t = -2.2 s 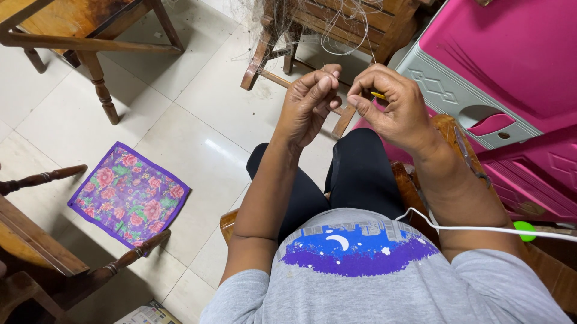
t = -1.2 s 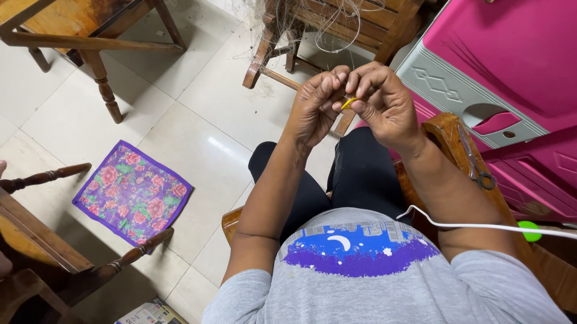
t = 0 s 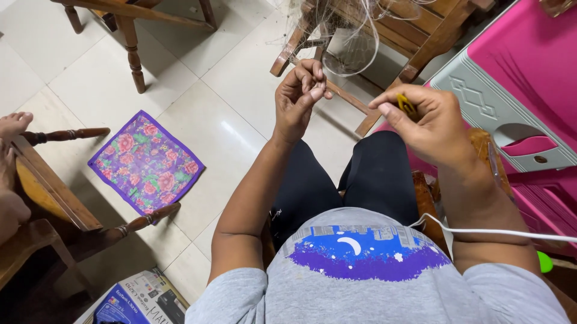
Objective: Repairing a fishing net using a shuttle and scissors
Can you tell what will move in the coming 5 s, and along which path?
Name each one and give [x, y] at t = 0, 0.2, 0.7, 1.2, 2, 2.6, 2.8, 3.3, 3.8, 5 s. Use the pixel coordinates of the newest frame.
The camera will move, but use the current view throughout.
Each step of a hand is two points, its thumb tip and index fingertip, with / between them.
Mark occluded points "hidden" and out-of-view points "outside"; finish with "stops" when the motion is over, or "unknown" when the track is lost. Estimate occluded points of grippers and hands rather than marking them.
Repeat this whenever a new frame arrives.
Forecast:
yellow netting shuttle: [406, 105] [412, 101] [393, 111] [375, 104] [376, 99] [345, 75] [342, 74] [335, 90] [342, 172] [372, 134]
translucent fishing net with white cord: [347, 27] [337, 24] [339, 26] [344, 23] [354, 13] [357, 7] [357, 8] [358, 10] [349, 14] [342, 22]
left hand: [319, 89]/[306, 93] [328, 91]/[304, 88] [322, 89]/[296, 98] [324, 91]/[300, 107] [321, 84]/[297, 102] [314, 82]/[287, 92] [319, 85]/[293, 94] [329, 94]/[301, 97] [321, 81]/[293, 95] [325, 87]/[301, 97]
right hand: [381, 107]/[374, 103] [385, 97]/[378, 97] [365, 89]/[356, 88] [344, 85]/[329, 82] [348, 83]/[332, 77] [344, 76]/[341, 61] [338, 75]/[337, 63] [340, 100]/[349, 82] [350, 211]/[343, 202] [348, 133]/[339, 128]

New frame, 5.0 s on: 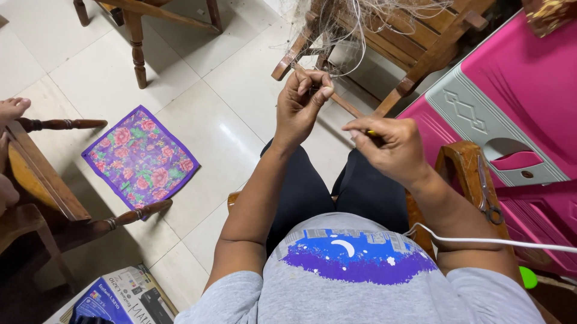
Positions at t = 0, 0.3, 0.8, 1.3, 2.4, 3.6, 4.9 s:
yellow netting shuttle: [372, 133] [388, 130] [392, 129] [379, 139] [383, 90] [375, 143] [367, 102]
translucent fishing net with white cord: [350, 25] [353, 33] [352, 35] [354, 35] [365, 32] [356, 32] [356, 38]
left hand: [330, 87]/[306, 95] [335, 92]/[309, 92] [332, 95]/[309, 91] [331, 92]/[311, 88] [349, 93]/[327, 93] [350, 103]/[323, 95] [346, 102]/[323, 101]
right hand: [349, 131]/[342, 125] [366, 126]/[358, 123] [372, 124]/[364, 123] [362, 136]/[356, 135] [360, 79]/[359, 86] [358, 150]/[344, 137] [364, 90]/[371, 90]

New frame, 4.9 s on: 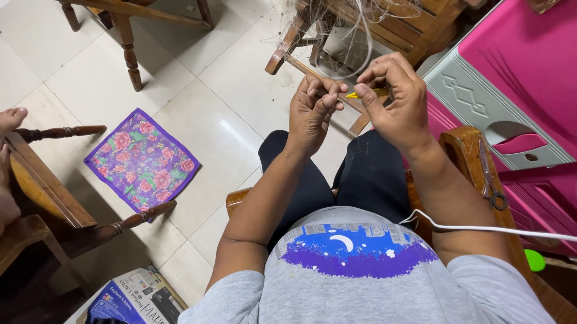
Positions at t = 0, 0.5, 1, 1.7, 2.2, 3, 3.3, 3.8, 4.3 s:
yellow netting shuttle: [359, 95] [348, 102] [340, 104] [460, 53] [485, 60] [355, 89] [353, 93] [360, 97] [422, 132]
translucent fishing net with white cord: [344, 27] [345, 28] [348, 26] [344, 24] [346, 23] [346, 22] [352, 20] [361, 17] [358, 19]
left hand: [338, 96]/[314, 96] [333, 98]/[321, 102] [333, 96]/[320, 102] [338, 97]/[312, 100] [351, 98]/[320, 109] [335, 85]/[322, 110] [340, 86]/[325, 111] [352, 94]/[333, 118] [340, 97]/[321, 115]
right hand: [356, 82]/[363, 82] [352, 93]/[365, 93] [346, 103]/[340, 93] [491, 51]/[508, 40] [543, 37]/[547, 50] [358, 86]/[353, 85] [355, 92]/[363, 90] [349, 103]/[351, 101] [428, 113]/[424, 116]

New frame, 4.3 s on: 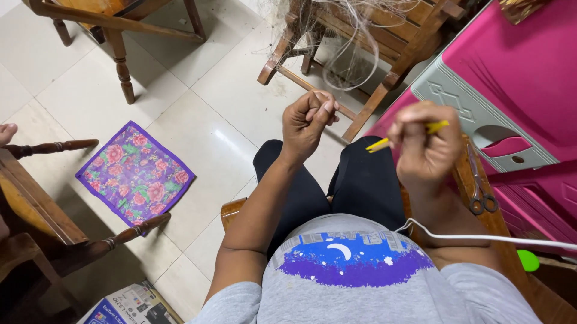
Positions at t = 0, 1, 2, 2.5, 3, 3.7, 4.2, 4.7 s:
yellow netting shuttle: [408, 136] [358, 162] [349, 118] [408, 82] [488, 111] [478, 121] [470, 123] [450, 123]
translucent fishing net with white cord: [343, 31] [318, 21] [330, 17] outside outside [355, 4] [359, 2] [353, 8]
left hand: [329, 104]/[311, 122] [248, 73]/[250, 88] [258, 84]/[248, 94] [268, 110]/[262, 102] [331, 68]/[323, 70] [323, 77]/[321, 82] [291, 68]/[320, 74] [336, 83]/[307, 79]
right hand: [413, 117]/[409, 120] [360, 221]/[336, 210] [329, 111]/[323, 112] [326, 91]/[332, 90] [404, 98]/[398, 100] [394, 105]/[393, 109] [389, 109]/[384, 113] [376, 112]/[372, 116]

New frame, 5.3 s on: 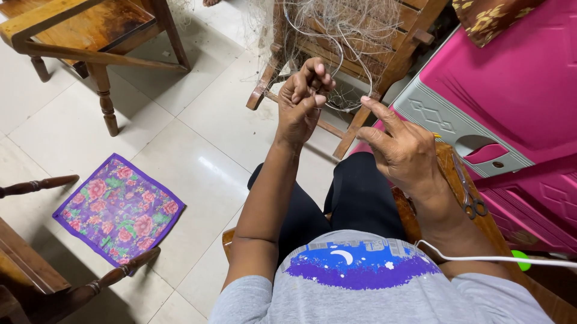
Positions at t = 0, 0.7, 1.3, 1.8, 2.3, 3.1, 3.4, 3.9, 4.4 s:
yellow netting shuttle: [435, 136] [430, 131] hidden hidden [391, 98] [335, 64] [318, 60] [323, 168] [368, 147]
translucent fishing net with white cord: [341, 40] [335, 30] [339, 23] [338, 24] [336, 16] [339, 14] [339, 9] [336, 31] [339, 26]
left hand: [323, 99]/[299, 100] [315, 114]/[305, 106] [296, 115]/[300, 100] [292, 97]/[295, 92] [296, 98]/[291, 86] [295, 92]/[286, 84] [309, 95]/[292, 85] [293, 93]/[306, 89] [293, 101]/[307, 97]
right hand: [367, 130]/[363, 134] [358, 130]/[353, 134] [347, 132]/[345, 133] [343, 126]/[340, 127] [385, 94]/[365, 74] [325, 72]/[333, 49] [318, 53]/[325, 48] [342, 125]/[336, 142] [309, 179]/[301, 179]

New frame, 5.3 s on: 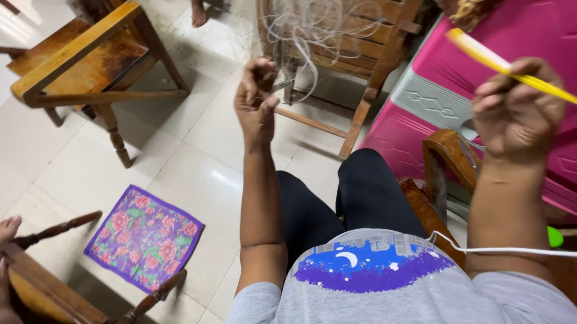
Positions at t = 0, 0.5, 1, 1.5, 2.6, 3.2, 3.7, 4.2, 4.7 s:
yellow netting shuttle: [509, 70] [454, 48] [314, 82] [307, 86] [298, 80] [297, 78] [292, 90] [306, 103] [310, 107]
translucent fishing net with white cord: [311, 32] [323, 33] [312, 38] [308, 36] [306, 33] [308, 38] [308, 40] [306, 30] [306, 33]
left hand: [275, 98]/[255, 101] [287, 120]/[270, 126] [311, 104]/[287, 119] [301, 95]/[276, 118] [260, 77]/[253, 107] [261, 77]/[253, 107] [258, 77]/[254, 98] [303, 86]/[287, 102] [309, 89]/[291, 101]
right hand: [521, 88]/[513, 70] [484, 29]/[454, 40] [316, 92]/[305, 95] [315, 92]/[311, 104] [350, 83]/[351, 80] [347, 93]/[350, 89] [338, 99]/[342, 98] [309, 95]/[310, 47] [310, 94]/[308, 59]

